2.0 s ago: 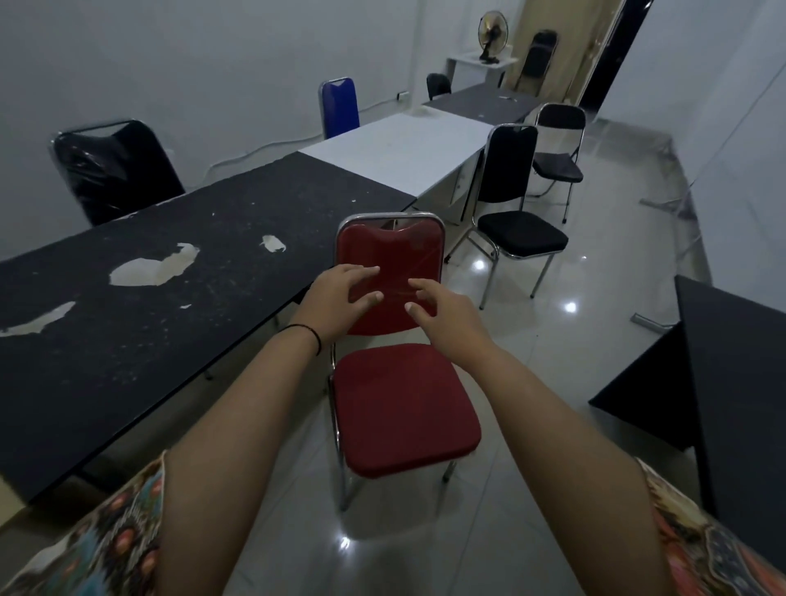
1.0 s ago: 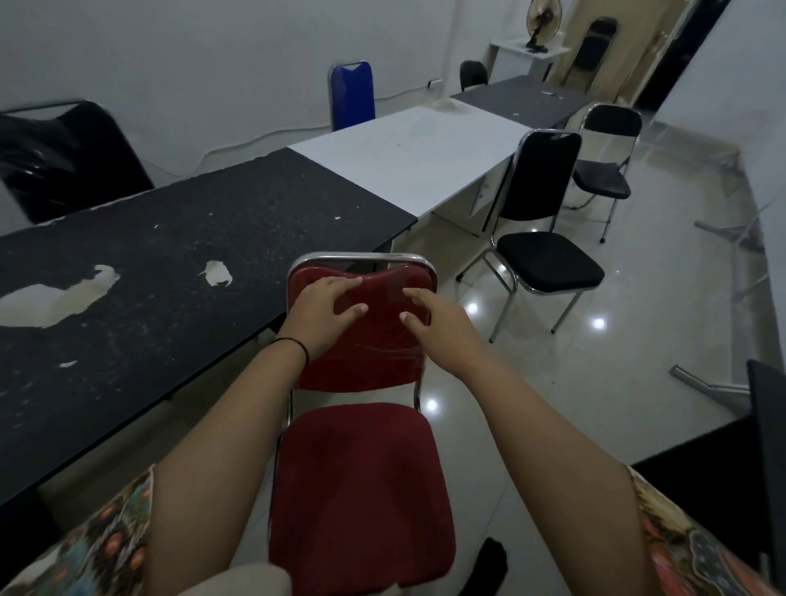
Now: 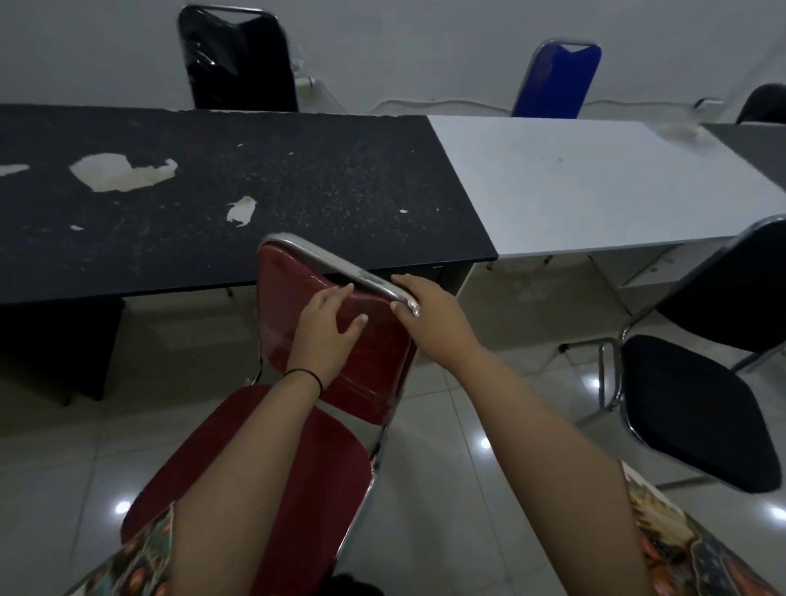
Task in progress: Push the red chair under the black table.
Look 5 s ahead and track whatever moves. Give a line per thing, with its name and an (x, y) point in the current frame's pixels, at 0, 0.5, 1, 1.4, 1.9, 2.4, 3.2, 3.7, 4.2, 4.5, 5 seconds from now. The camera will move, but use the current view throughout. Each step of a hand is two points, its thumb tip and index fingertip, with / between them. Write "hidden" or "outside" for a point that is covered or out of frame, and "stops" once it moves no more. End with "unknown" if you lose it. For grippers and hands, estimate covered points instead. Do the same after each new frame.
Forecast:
red padded chair with chrome frame: (307, 442) (307, 442) (307, 442) (286, 436) (284, 441) (277, 454) (271, 508) (258, 486) (221, 514) (234, 512) (214, 475)
left hand: (363, 313)/(351, 282) (387, 281)/(344, 257) (368, 265)/(338, 244) (388, 270)/(355, 260) (384, 288)/(363, 278) (392, 313)/(375, 303) (430, 434)/(406, 419) (413, 516)/(391, 477) outside (376, 583)/(326, 594) outside/(259, 581)
right hand: (394, 301)/(394, 274) (354, 251)/(339, 230) (303, 242)/(278, 236) (295, 259)/(276, 261) (296, 253)/(298, 257) (309, 266)/(313, 270) (379, 355)/(349, 346) (401, 388)/(377, 369) (369, 465)/(335, 449) (379, 479)/(335, 452) (338, 482)/(317, 441)

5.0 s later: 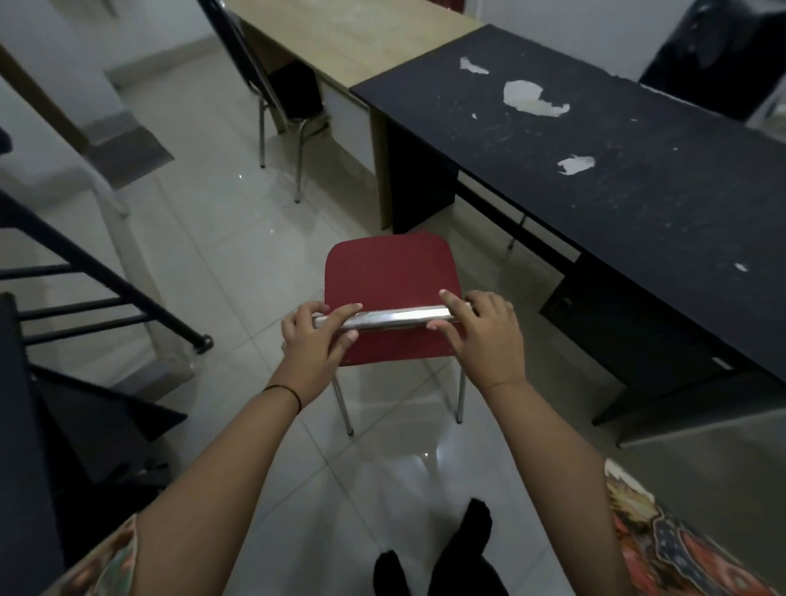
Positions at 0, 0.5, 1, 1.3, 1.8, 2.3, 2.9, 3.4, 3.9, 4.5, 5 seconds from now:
red padded chair with chrome frame: (393, 302) (370, 263) (339, 226) (292, 212) (281, 186) (322, 165) (355, 143) (353, 127) (340, 122) (358, 107) (395, 91)
left hand: (353, 326)/(358, 303) (306, 287)/(318, 266) (279, 250)/(293, 232) (259, 244)/(269, 223) (263, 203)/(276, 195) (315, 181)/(331, 168) (347, 157)/(362, 143) (349, 159)/(363, 134) (344, 147)/(356, 125) (369, 123)/(387, 103) (406, 106)/(424, 85)
right hand: (432, 316)/(448, 293) (380, 287)/(400, 268) (342, 250)/(371, 239) (305, 244)/(341, 247) (305, 225)/(337, 235) (350, 202)/(379, 212) (387, 178)/(421, 173) (385, 170)/(422, 173) (391, 166)/(427, 173) (415, 148)/(446, 162) (451, 130)/(481, 140)

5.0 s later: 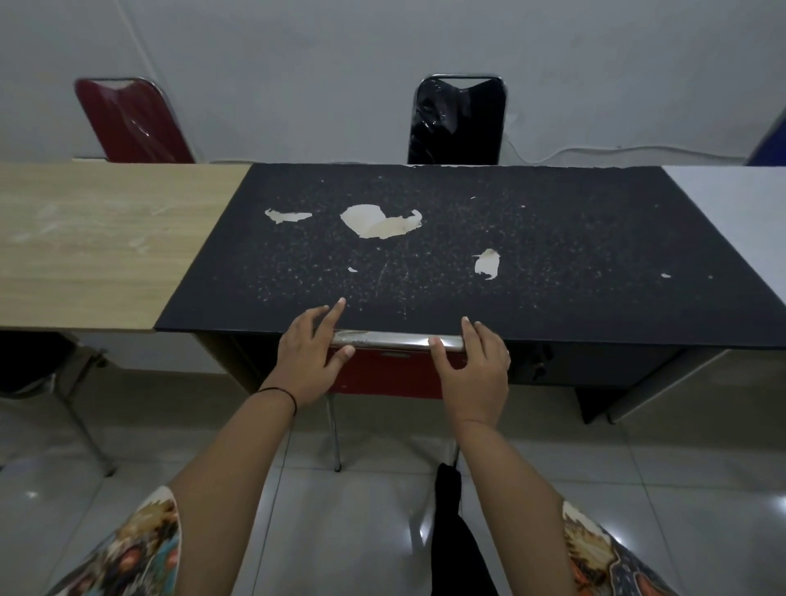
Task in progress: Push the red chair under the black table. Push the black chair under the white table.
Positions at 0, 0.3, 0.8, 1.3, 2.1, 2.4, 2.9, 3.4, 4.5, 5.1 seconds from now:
red padded chair with chrome frame: (388, 369) (393, 357) (403, 358) (407, 363) (427, 387) stops
left hand: (349, 345)/(337, 299) (354, 344)/(342, 299) (362, 344)/(348, 299) (364, 346)/(348, 300) (364, 346)/(350, 308) (372, 355)/(374, 321) (459, 363)/(460, 325) outside outside outside
right hand: (438, 340)/(464, 323) (441, 337)/(465, 320) (448, 332)/(472, 310) (452, 333)/(475, 311) (450, 334)/(469, 313) (456, 345)/(462, 328) (538, 361)/(539, 335) outside outside outside

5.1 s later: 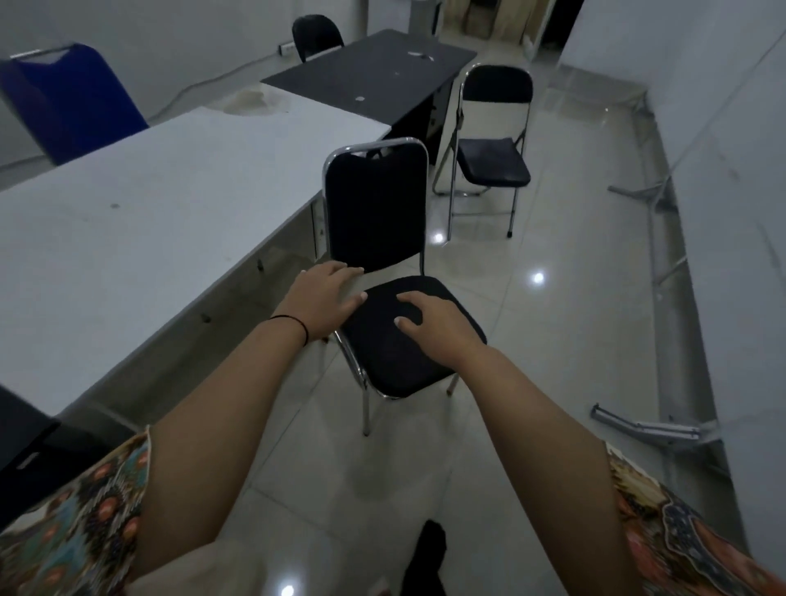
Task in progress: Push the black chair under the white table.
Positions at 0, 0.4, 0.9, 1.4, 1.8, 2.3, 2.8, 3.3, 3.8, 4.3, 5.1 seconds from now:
left hand: (363, 292)/(360, 266) (420, 230)/(411, 210) (416, 168)/(403, 153) (396, 150)/(382, 140) (404, 149)/(386, 143) (416, 145)/(399, 141) (413, 140)/(394, 140) (410, 126)/(402, 138) (404, 129)/(400, 138) (397, 138)/(392, 140) (416, 151)/(405, 142)
right hand: (394, 317)/(397, 291) (457, 246)/(452, 226) (445, 179)/(437, 164) (433, 144)/(424, 134) (428, 133)/(415, 128) (425, 124)/(411, 121) (399, 123)/(384, 123) (391, 126)/(378, 128) (370, 141)/(358, 146) (373, 140)/(361, 165) (380, 139)/(365, 156)

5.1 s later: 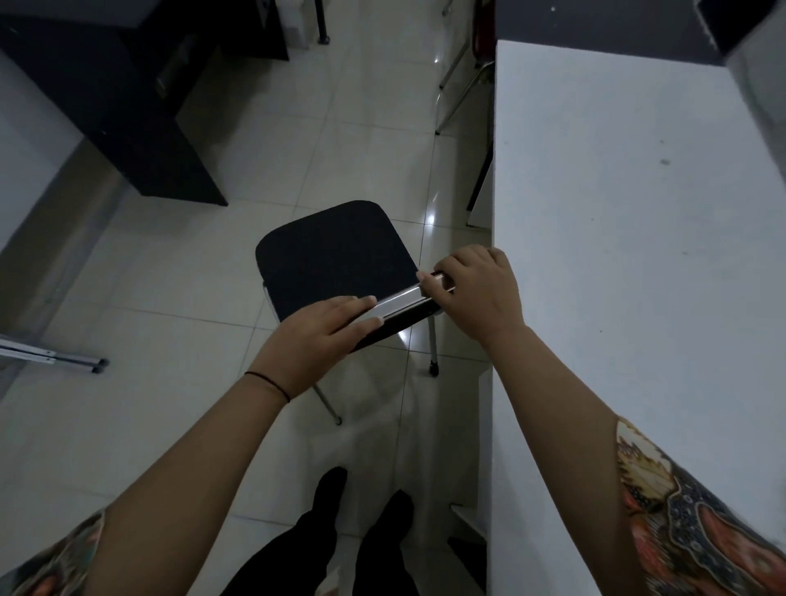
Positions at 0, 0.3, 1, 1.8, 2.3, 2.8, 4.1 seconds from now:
black padded chair with chrome frame: (356, 283) (350, 283) (322, 295) (350, 268) (386, 241) (395, 227) (428, 192)
left hand: (353, 343)/(377, 311) (297, 346)/(326, 311) (184, 342)/(193, 305) (181, 255)/(226, 239) (250, 179)/(285, 171) (265, 146)/(298, 147) (338, 53)/(358, 47)
right hand: (425, 270)/(444, 280) (386, 300)/(412, 297) (259, 359)/(296, 329) (270, 295)/(305, 287) (314, 227)/(343, 218) (326, 196)/(359, 197) (341, 89)/(375, 109)

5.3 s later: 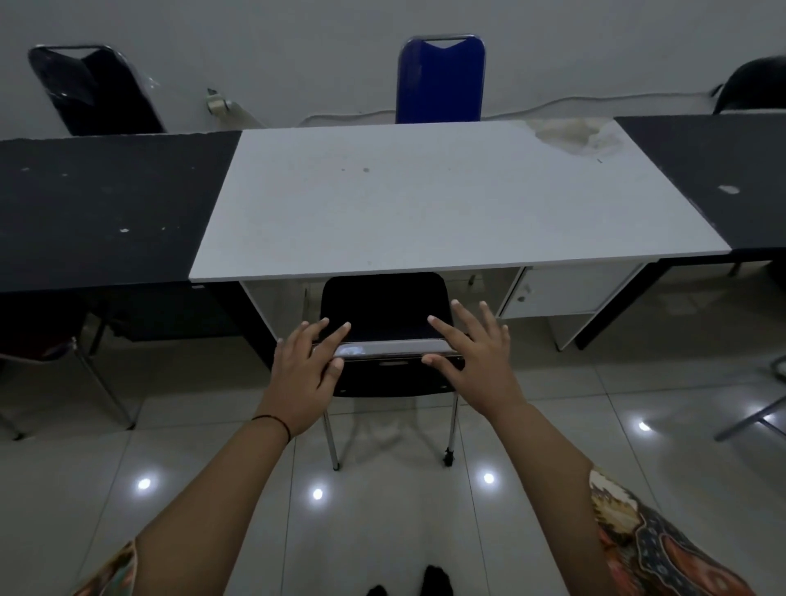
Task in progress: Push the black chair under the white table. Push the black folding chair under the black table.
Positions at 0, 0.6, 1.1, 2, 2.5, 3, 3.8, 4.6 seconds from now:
black padded chair with chrome frame: (388, 338) (401, 329) (395, 327) (397, 297) (393, 285) (389, 288) (344, 314) (344, 314)
left hand: (336, 356)/(345, 324) (348, 354)/(354, 321) (351, 345)/(354, 312) (354, 284)/(359, 265) (358, 266)/(360, 254) (349, 269)/(351, 249) (473, 286)/(469, 270) outside
right hand: (427, 353)/(431, 314) (436, 348)/(441, 315) (435, 341)/(442, 310) (430, 281)/(439, 269) (428, 261)/(438, 241) (423, 264)/(437, 239) (504, 287)/(511, 265) outside

